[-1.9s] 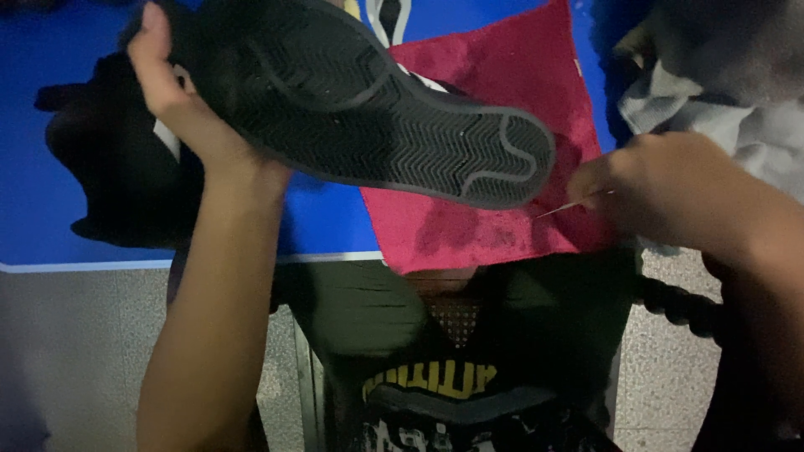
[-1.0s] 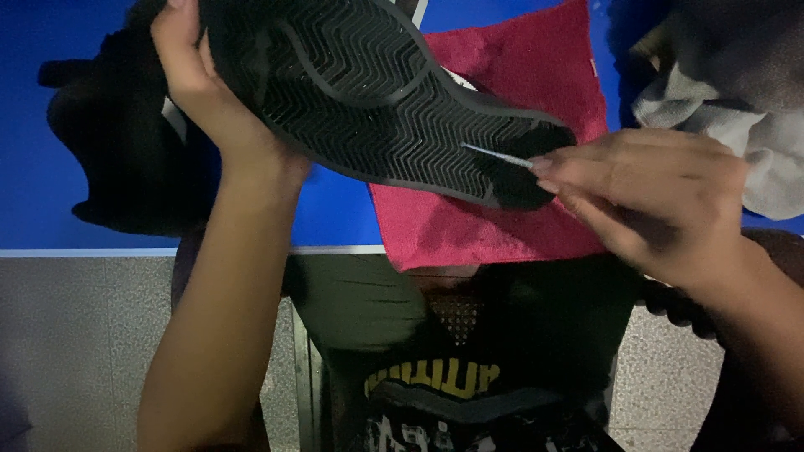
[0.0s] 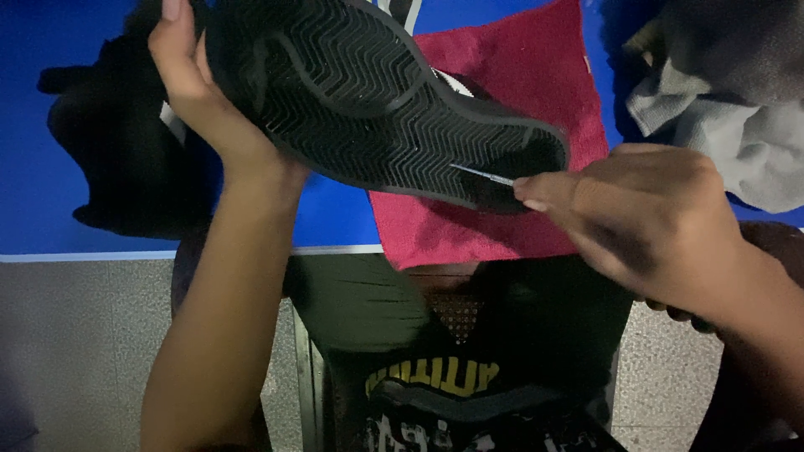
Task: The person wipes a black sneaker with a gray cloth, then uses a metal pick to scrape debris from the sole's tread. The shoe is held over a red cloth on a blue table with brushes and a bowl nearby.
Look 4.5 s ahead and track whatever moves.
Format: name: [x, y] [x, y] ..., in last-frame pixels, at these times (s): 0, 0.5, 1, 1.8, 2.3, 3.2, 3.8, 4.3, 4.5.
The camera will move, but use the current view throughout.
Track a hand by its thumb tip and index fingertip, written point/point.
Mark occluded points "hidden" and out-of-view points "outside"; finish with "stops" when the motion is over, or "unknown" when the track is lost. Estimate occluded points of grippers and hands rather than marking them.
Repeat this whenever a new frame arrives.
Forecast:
black sneaker with white stripes: [379, 105] [384, 98] [379, 103] [381, 99] [383, 103] [375, 114] [367, 106] [341, 121] [338, 123]
thin metal pick: [546, 191] [570, 157] [559, 164] [566, 173] [553, 172] [517, 235] [515, 263] [500, 144] [490, 138]
left hand: [172, 13]/outside [180, 3]/outside [178, 18]/[234, 1] [186, 19]/outside [191, 24]/[243, 0] [173, 36]/[228, 7] [153, 32]/[262, 20] [158, 42]/[249, 23] [156, 46]/[251, 26]
right hand: [549, 204]/[527, 187] [562, 164]/[549, 158] [551, 181]/[540, 168] [560, 198]/[544, 171] [554, 181]/[538, 169] [511, 257]/[487, 237] [520, 283]/[500, 266] [519, 178]/[476, 141] [498, 169]/[463, 136]

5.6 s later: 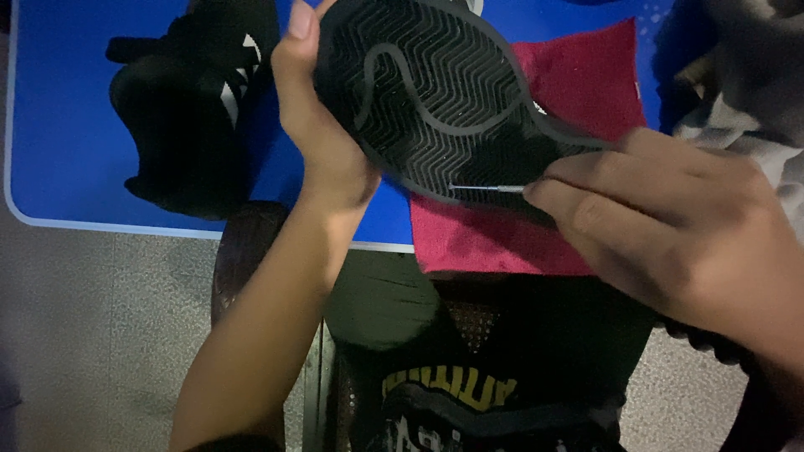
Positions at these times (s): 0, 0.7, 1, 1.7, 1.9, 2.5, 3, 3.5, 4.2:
black sneaker with white stripes: [452, 119] [443, 115] [448, 114] [445, 113] [451, 116] [584, 80] [634, 157] [721, 143] [620, 129]
thin metal pick: [559, 191] [530, 182] [495, 185] [495, 179] [520, 184] outside outside outside outside
left hand: [299, 31]/[377, 13] [293, 26]/[366, 33] [299, 36]/[377, 15] [298, 31]/[380, 14] [304, 34]/[382, 36] outside outside outside [579, 239]/[573, 101]
right hand: [560, 201]/[534, 190] [532, 183]/[511, 183] [531, 183]/[506, 183] [534, 165]/[508, 173] [579, 158]/[542, 154] [763, 139]/outside [690, 164]/outside [802, 141]/outside outside

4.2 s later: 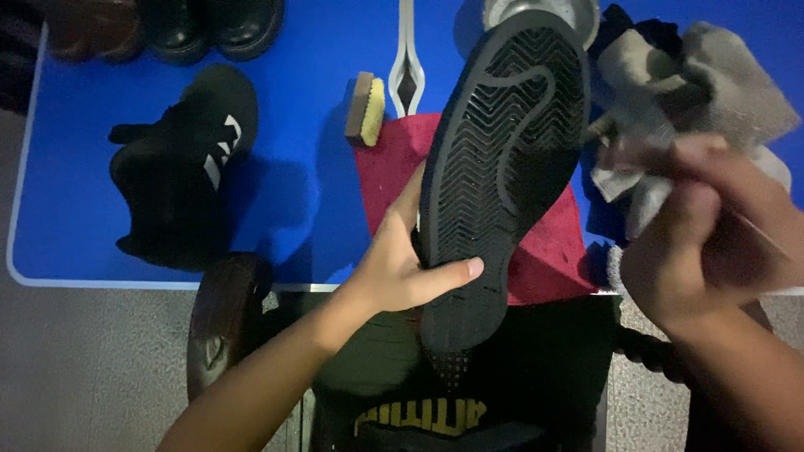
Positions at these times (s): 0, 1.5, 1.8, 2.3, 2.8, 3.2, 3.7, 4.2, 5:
black sneaker with white stripes: [496, 176] [518, 195] [517, 200] [518, 197] [516, 196] [514, 194] [454, 155] [456, 162] [427, 161]
thin metal pick: [647, 119] [650, 187] [620, 214] [644, 216] [626, 220] [640, 228] [626, 197] [597, 206] [506, 245]
left hand: [480, 263]/[461, 157] [491, 278]/[475, 176] [489, 277]/[479, 179] [489, 277]/[475, 174] [489, 275]/[476, 175] [489, 273]/[472, 171] [449, 231]/[428, 136] [453, 229]/[436, 144] [431, 205]/[411, 156]
right hand: [670, 198]/[693, 144] [678, 183]/[629, 177] [635, 231]/[598, 215] [659, 224]/[620, 207] [637, 227]/[598, 219] [653, 260]/[631, 237] [631, 230]/[623, 197] [616, 216]/[592, 203] [508, 254]/[496, 237]

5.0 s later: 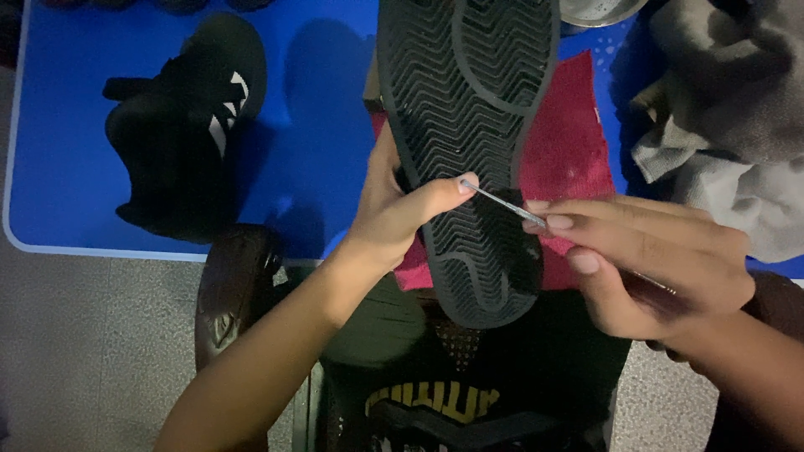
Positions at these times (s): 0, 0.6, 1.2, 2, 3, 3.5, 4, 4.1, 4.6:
black sneaker with white stripes: [467, 132] [459, 128] [460, 119] [473, 125] [461, 122] [459, 121] [487, 138] [492, 140] [495, 142]
thin metal pick: [565, 235] [554, 231] [563, 222] [588, 190] [593, 156] [690, 78] [616, 208] [621, 210] [628, 214]
left hand: [470, 184]/[448, 125] [464, 169]/[444, 110] [466, 168]/[438, 104] [477, 177]/[451, 116] [466, 174]/[447, 112] [464, 173]/[443, 113] [488, 195]/[462, 122] [491, 196]/[466, 126] [492, 198]/[471, 139]
right hand: [568, 246]/[551, 225] [556, 241]/[548, 224] [564, 222]/[548, 212] [593, 177]/[588, 188] [563, 167]/[576, 163] [727, 63]/[726, 97] [623, 227]/[617, 205] [610, 221]/[603, 205] [618, 234]/[608, 211]

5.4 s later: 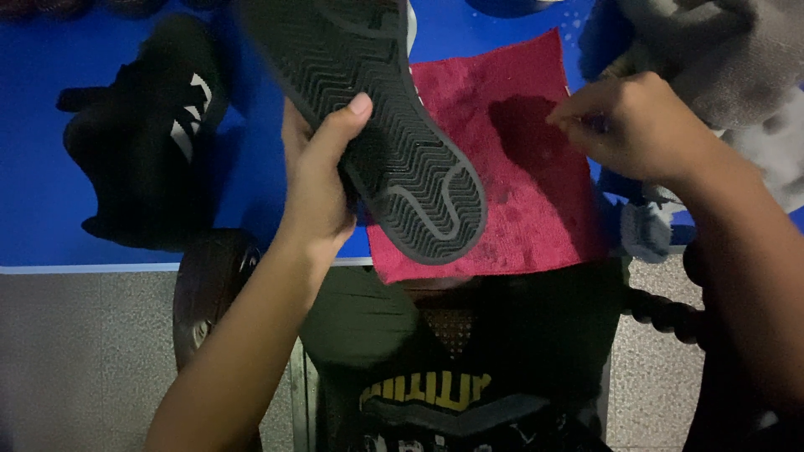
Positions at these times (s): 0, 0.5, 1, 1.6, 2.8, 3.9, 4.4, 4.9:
black sneaker with white stripes: [362, 94] [428, 119] [474, 144] [484, 147] [441, 127] [343, 109] [368, 114] [449, 144]
thin metal pick: [590, 123] [583, 174] [598, 180] [590, 198] [649, 82] hidden [523, 210] [608, 221]
left hand: [365, 106]/[336, 55] [438, 166]/[408, 96] [476, 197]/[453, 129] [486, 207]/[458, 122] [446, 183]/[414, 105] [340, 162]/[340, 158] [362, 143]/[340, 88] [436, 200]/[421, 119]
right hand: [565, 131]/[552, 125] [570, 187]/[574, 164] [551, 185]/[547, 168] [547, 203]/[532, 191] [674, 93]/[669, 96] [469, 234]/[465, 227] [496, 222]/[502, 217] [563, 221]/[557, 201]

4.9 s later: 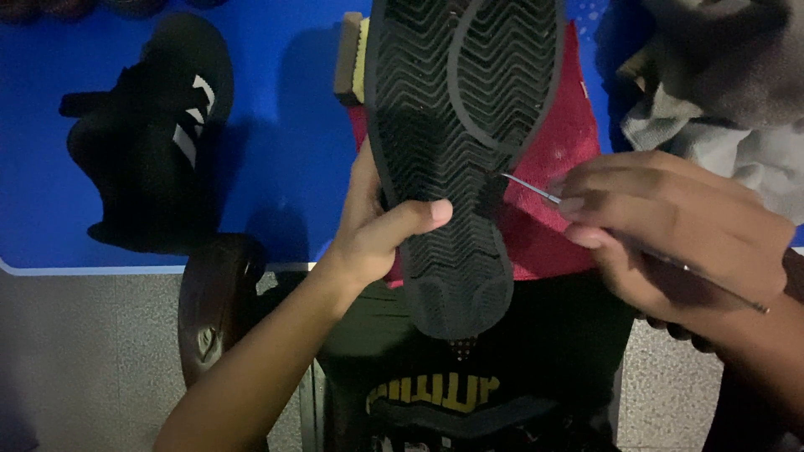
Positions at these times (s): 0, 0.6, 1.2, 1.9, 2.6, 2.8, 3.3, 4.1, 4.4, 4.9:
black sneaker with white stripes: [455, 151] [467, 153] [459, 152] [470, 154] [456, 145] [458, 143] [451, 131] [463, 139] [461, 135] [483, 137]
thin metal pick: [624, 239] [609, 240] [589, 225] [634, 229] [704, 116] [739, 113] [661, 100] [702, 201] [698, 178] [729, 156]
left hand: [440, 210]/[425, 124] [451, 215]/[437, 136] [453, 216]/[435, 134] [456, 223]/[440, 133] [448, 218]/[435, 133] [449, 221]/[438, 142] [445, 219]/[429, 128] [449, 224]/[438, 132] [454, 226]/[426, 136] [469, 243]/[436, 118]
right hand: [575, 237]/[568, 215] [564, 240]/[551, 218] [575, 225]/[558, 215] [585, 231]/[565, 213] [670, 111]/[640, 114] [696, 97]/[664, 120] [657, 74]/[639, 106] [656, 181]/[648, 174] [650, 170]/[639, 159] [675, 150]/[658, 141]

